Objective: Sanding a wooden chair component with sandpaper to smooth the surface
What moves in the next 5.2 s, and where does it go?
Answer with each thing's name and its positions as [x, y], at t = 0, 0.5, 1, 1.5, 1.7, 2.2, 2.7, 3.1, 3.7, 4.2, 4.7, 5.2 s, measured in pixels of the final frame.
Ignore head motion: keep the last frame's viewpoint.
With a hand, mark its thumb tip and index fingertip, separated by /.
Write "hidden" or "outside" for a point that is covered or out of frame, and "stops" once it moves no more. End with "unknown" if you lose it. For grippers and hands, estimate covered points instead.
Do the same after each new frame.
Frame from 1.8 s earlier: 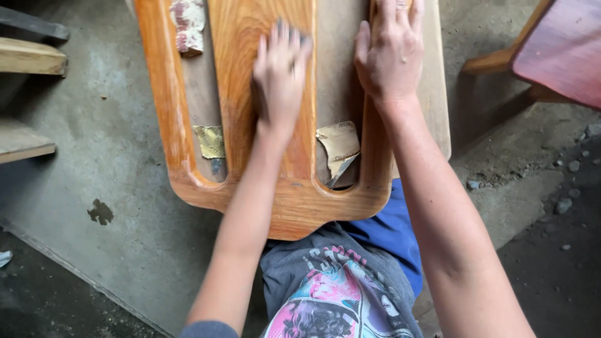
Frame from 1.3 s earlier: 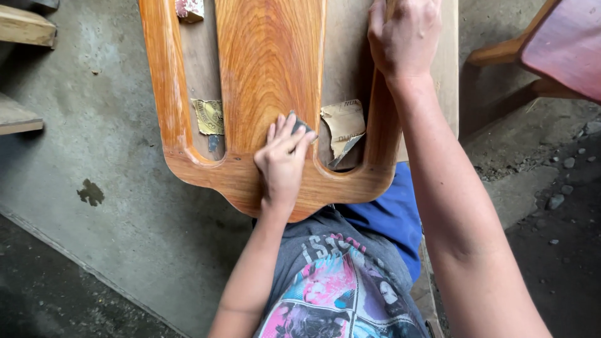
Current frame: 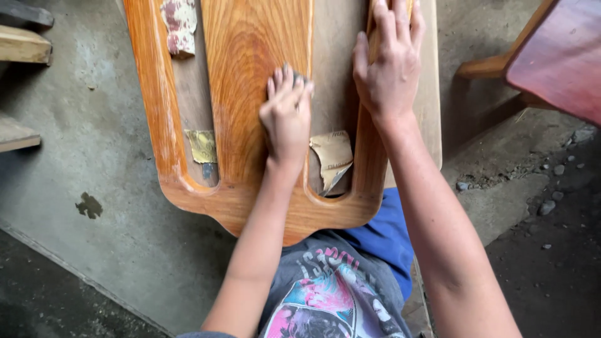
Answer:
small folded gray sandpaper: [297, 80] [288, 97] [280, 113] [275, 2] [265, 167] outside [251, 130] [249, 101] [245, 10] [240, 158] [236, 171] [233, 184]
orange wooden chair with slatted back: [257, 84] [253, 86] [257, 77] [257, 81] [253, 76] [258, 76] [256, 75] [259, 72] [266, 89] [264, 70] [258, 71] [259, 76]
right hand: [365, 34]/[376, 4] [362, 30]/[371, 10] [354, 41]/[362, 9] [350, 47]/[359, 15] [351, 49]/[359, 17] [348, 46]/[360, 11] [358, 54]/[372, 12] [357, 46]/[371, 7] [359, 52]/[372, 11] [357, 46]/[368, 8] [357, 41]/[369, 7] [360, 45]/[370, 17]

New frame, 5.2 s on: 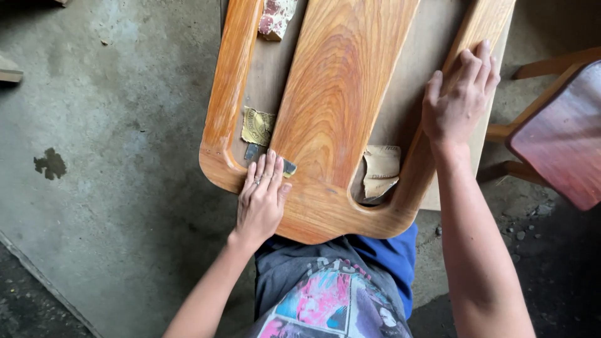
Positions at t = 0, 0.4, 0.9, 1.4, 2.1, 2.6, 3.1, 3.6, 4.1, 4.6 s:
small folded gray sandpaper: [285, 167] outside [308, 128] [344, 33] [320, 158] [362, 51] [383, 3] [337, 152] [331, 162] [325, 172]
orange wooden chair with slatted back: [338, 77] [342, 73] [341, 84] [345, 78] [342, 89] [346, 82] [344, 89] [345, 79] [360, 72] [345, 79]
left hand: [289, 186]/[280, 159] outside [314, 149]/[306, 118] [355, 50]/[340, 17] [332, 189]/[321, 153] [372, 75]/[356, 39] [396, 28]/outside [342, 179]/[337, 145] outside [349, 219]/[326, 171]
right hand: [439, 76]/[458, 56] [437, 68]/[460, 49] [438, 79]/[459, 62] [442, 69]/[462, 51] [449, 80]/[465, 62] [449, 72]/[472, 44] [449, 81]/[463, 52] [452, 80]/[467, 50] [458, 73]/[477, 43] [445, 77]/[460, 68]

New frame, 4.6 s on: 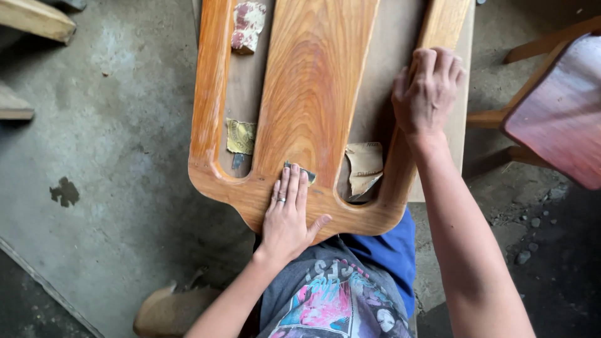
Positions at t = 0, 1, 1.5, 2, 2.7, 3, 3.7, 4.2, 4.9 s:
small folded gray sandpaper: [302, 174] [315, 139] [319, 135] [336, 128] [357, 120] [340, 145] [297, 207] [287, 226] [319, 246]
orange wooden chair with slatted back: [312, 83] [316, 79] [315, 86] [312, 92] [309, 88] [307, 88] [313, 77] [312, 91] [339, 77]
left hand: [330, 217]/[303, 173] [340, 176]/[314, 130] [346, 174]/[319, 128] unknown
right hand: [406, 71]/[418, 61] [415, 77]/[419, 67] [412, 70]/[421, 61] [422, 70]/[427, 62] [420, 73]/[427, 62] [426, 70]/[435, 58] [401, 132]/[422, 119] [388, 222]/[413, 215] [480, 242]/[484, 245]

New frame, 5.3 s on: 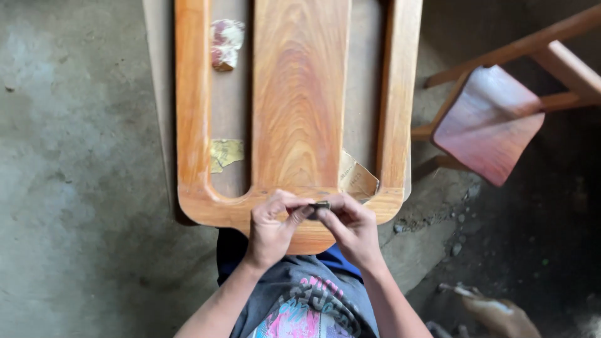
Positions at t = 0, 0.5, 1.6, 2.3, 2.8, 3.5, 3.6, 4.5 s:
small folded gray sandpaper: [319, 207] [356, 160] [359, 135] [361, 111] [363, 95] [361, 89] [356, 133] [348, 36]
orange wooden chair with slatted back: [300, 94] [295, 94] [287, 92] [287, 95] [287, 93] [287, 91] [286, 91] [292, 92]
left hand: [309, 207]/[309, 200] [318, 6]/outside [315, 8]/outside [323, 7]/outside [322, 7]/outside [315, 5]/outside [312, 6]/outside [309, 4]/outside
right hand: [325, 209]/[323, 208] [357, 169]/[358, 156] [358, 142]/[358, 129] [360, 45]/[360, 21] [362, 122]/[365, 93] [359, 112]/[362, 86] [353, 155]/[356, 131] [349, 68]/[349, 37]

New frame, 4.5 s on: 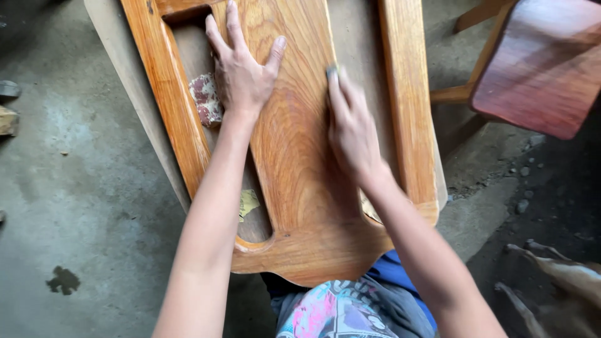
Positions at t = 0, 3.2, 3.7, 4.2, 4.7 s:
small folded gray sandpaper: [332, 72] hidden [329, 221] [318, 224] [306, 228]
orange wooden chair with slatted back: [293, 122] hidden hidden hidden [266, 158]
right hand: [343, 107]/[334, 74] [290, 44]/[292, 48] [329, 252]/[328, 222] [283, 32]/[291, 31] [304, 259]/[300, 233]

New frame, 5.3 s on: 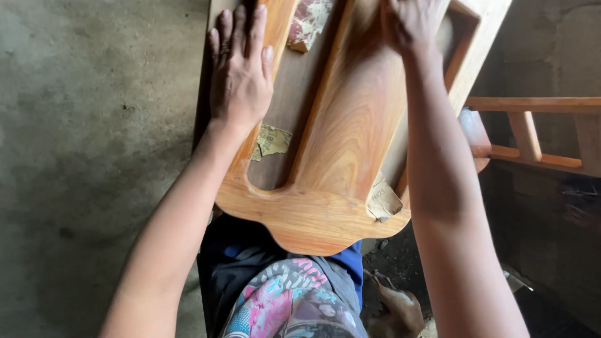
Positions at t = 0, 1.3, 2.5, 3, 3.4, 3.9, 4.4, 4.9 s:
small folded gray sandpaper: hidden hidden hidden [342, 145] [347, 168] [351, 194] [357, 192] [363, 191]
orange wooden chair with slatted back: [362, 103] [344, 99] [355, 119] [367, 110] [358, 107] [368, 110] [367, 101] [371, 111]
left hand: [267, 47]/[259, 6] [265, 48]/[252, 4] [262, 54]/[256, 16] [269, 50]/[263, 9] [263, 47]/[258, 7] [287, 60]/[266, 14] [287, 55]/[266, 3] [291, 60]/[269, 15]
right hand: [369, 21]/[367, 3] [366, 2]/[363, 14] [351, 39]/[350, 27] [322, 173]/[337, 143] unknown

